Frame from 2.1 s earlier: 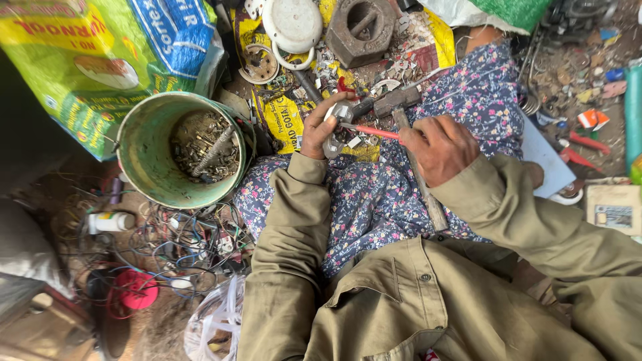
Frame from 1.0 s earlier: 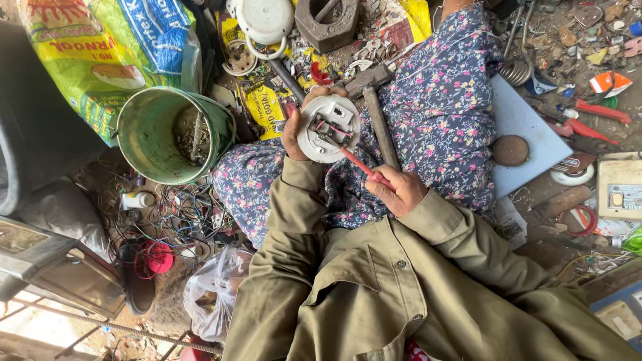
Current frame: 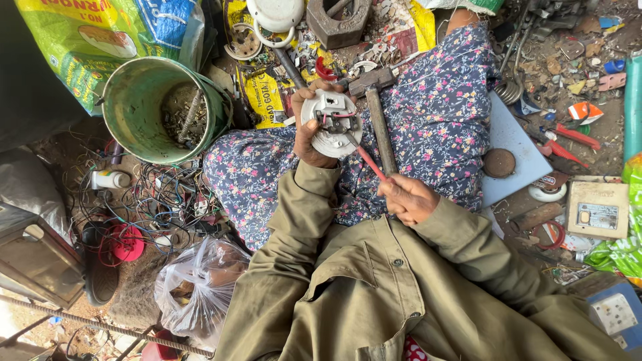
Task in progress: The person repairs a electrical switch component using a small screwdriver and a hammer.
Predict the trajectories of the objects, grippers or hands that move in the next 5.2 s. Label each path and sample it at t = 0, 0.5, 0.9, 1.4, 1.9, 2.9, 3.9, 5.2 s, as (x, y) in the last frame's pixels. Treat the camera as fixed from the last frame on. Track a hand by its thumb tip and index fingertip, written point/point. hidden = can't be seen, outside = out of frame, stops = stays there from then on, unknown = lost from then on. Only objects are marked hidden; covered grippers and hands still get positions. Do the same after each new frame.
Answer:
red-handled screwdriver: (371, 163) (364, 157) (385, 142) (412, 118) (338, 99) (323, 173) (367, 129) (365, 167)
round white socket plate: (332, 123) (330, 122) (336, 130) (337, 126) (266, 137) (278, 143) (319, 156) (323, 168)
small metal switch mechanism with wires: (336, 123) (335, 123) (338, 129) (337, 125) (272, 132) (291, 144) (320, 156) (323, 169)
left hand: (315, 124)/(312, 95) (315, 127)/(315, 88) (320, 134)/(330, 102) (307, 122)/(328, 90) (255, 134)/(251, 107) (279, 147)/(263, 118) (296, 145)/(325, 123) (304, 149)/(342, 143)
right hand: (388, 188)/(382, 197) (370, 179)/(373, 186) (401, 161)/(414, 156) (408, 152)/(421, 147) (325, 130)/(314, 118) (330, 192)/(341, 186) (380, 154)/(392, 147) (383, 172)/(386, 156)

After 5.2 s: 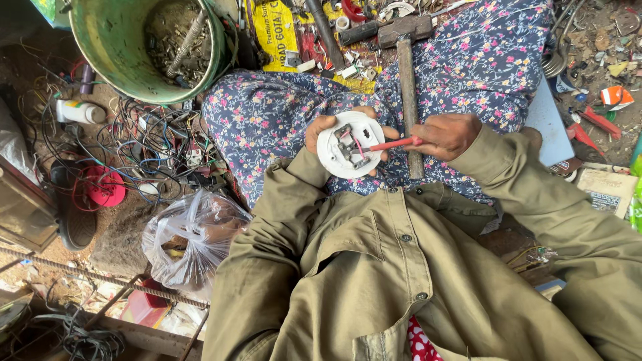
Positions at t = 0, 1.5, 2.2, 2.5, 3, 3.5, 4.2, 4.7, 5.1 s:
red-handled screwdriver: (390, 144) (374, 123) (385, 119) (374, 151) (375, 140) (374, 119) (366, 140) (363, 126) (358, 128)
round white socket plate: (350, 144) (356, 135) (349, 120) (336, 115) (339, 118) (344, 117) (337, 114) (336, 117) (332, 110)
small metal switch mechanism with wires: (350, 145) (363, 136) (353, 117) (341, 111) (348, 114) (351, 114) (341, 108) (340, 107) (334, 101)
left hand: (329, 119)/(375, 117) (347, 119)/(362, 101) (329, 103)/(347, 87) (319, 107)/(322, 89) (337, 114)/(325, 92) (344, 111)/(337, 91) (320, 103)/(320, 91) (321, 110)/(327, 96) (311, 101)/(318, 92)
right hand: (410, 152)/(417, 135) (368, 147)/(377, 149) (380, 143)/(387, 141) (384, 172)/(390, 170) (383, 158)/(399, 154) (391, 127)/(414, 123) (380, 162)/(379, 142) (384, 140)/(388, 139) (377, 149)/(375, 136)

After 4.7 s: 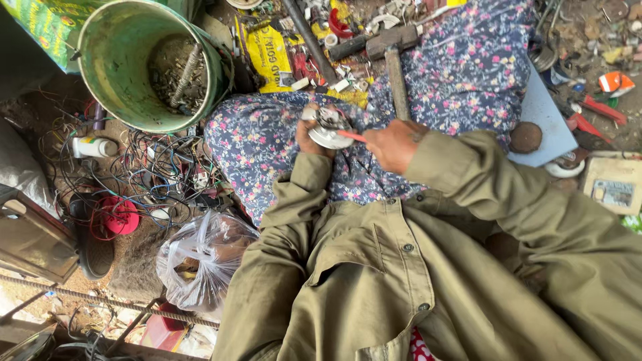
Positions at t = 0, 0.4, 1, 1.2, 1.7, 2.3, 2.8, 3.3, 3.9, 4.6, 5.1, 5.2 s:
red-handled screwdriver: (352, 135) (347, 138) (336, 134) (338, 128) (350, 118) (412, 163) (390, 163) (391, 166) (397, 171) (390, 170) (367, 155) (372, 155)
round white socket plate: (327, 129) (323, 123) (315, 121) (318, 125) (328, 122) (345, 150) (348, 172) (348, 157) (348, 154) (349, 152) stops
small metal switch mechanism with wires: (330, 119) (324, 114) (316, 112) (318, 116) (336, 117) (343, 151) (349, 176) (350, 160) (351, 157) (353, 157) (351, 149) (353, 151)
left hand: (312, 124)/(317, 110) (302, 116)/(309, 107) (294, 117)/(301, 102) (298, 116)/(306, 104) (320, 110)/(325, 100) (325, 139)/(370, 119) (340, 162)/(384, 154) (337, 146)/(376, 128) (338, 143)/(374, 124) (345, 143)/(374, 124) (340, 134)/(367, 120) (341, 134)/(367, 119)
right hand: (373, 147)/(378, 147) (367, 156)/(364, 144) (358, 156)/(353, 143) (356, 136)/(354, 133) (368, 120)/(375, 122) (432, 176)/(429, 159) (430, 162)/(412, 152) (414, 180)/(410, 159) (419, 188)/(412, 166) (410, 184)/(404, 166) (393, 171)/(390, 162) (397, 173)/(396, 143)

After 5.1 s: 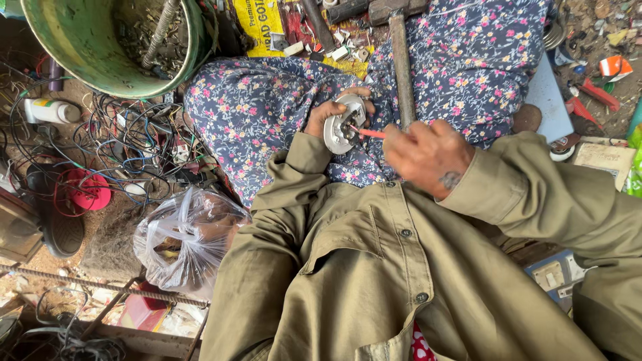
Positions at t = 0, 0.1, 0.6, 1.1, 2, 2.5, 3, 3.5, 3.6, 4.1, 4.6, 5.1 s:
red-handled screwdriver: (372, 133) (376, 133) (386, 132) (393, 130) (391, 128) (391, 128) (401, 122) (396, 122) (394, 122) (393, 120) (405, 117) (375, 90)
round white socket plate: (345, 123) (347, 125) (344, 125) (341, 123) (338, 123) (337, 121) (336, 120) (335, 119) (334, 119) (334, 117) (333, 118) (328, 120)
small metal switch mechanism with wires: (350, 126) (353, 128) (351, 128) (350, 125) (350, 125) (350, 124) (349, 121) (349, 121) (348, 120) (348, 118) (352, 121) (358, 109)
left hand: (340, 109)/(368, 94) (341, 109)/(369, 93) (342, 109)/(368, 94) (340, 103)/(363, 90) (340, 103)/(362, 90) (340, 101)/(361, 87) (339, 98)/(361, 85) (338, 99)/(359, 85) (337, 98)/(357, 84) (335, 97)/(358, 83) (338, 98)/(357, 84) (347, 100)/(346, 80)
right hand: (400, 152)/(397, 142) (402, 155)/(403, 121) (414, 141)/(409, 131) (409, 147)/(416, 129) (416, 138)/(413, 135) (412, 153)/(416, 125) (419, 130)/(419, 129) (416, 134)/(419, 131) (415, 133)/(416, 120) (415, 123)/(416, 114) (430, 125)/(430, 120) (360, 112)/(363, 104)

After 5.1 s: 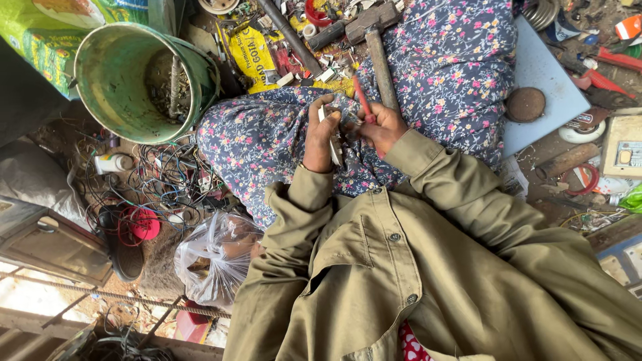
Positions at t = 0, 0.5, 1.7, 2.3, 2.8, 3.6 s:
red-handled screwdriver: (363, 101) (388, 91) (370, 112) (374, 110) (361, 107) (322, 91)
round white socket plate: (330, 136) (359, 159) stops
wooden-handled hammer: (382, 74) (382, 74) (382, 74) (382, 74) (382, 74) outside
small metal switch mechanism with wires: (349, 122) (375, 116) (370, 135) (363, 133) (324, 75) outside
left hand: (333, 118)/(332, 98) (339, 134)/(338, 113) (366, 139)/(369, 122) (356, 131)/(358, 119) (322, 78)/(319, 59) outside
right hand: (354, 124)/(357, 116) (379, 120)/(380, 112) (378, 133)/(383, 118) (382, 143)/(383, 121) (364, 124)/(362, 96) (388, 41)/(396, 27)

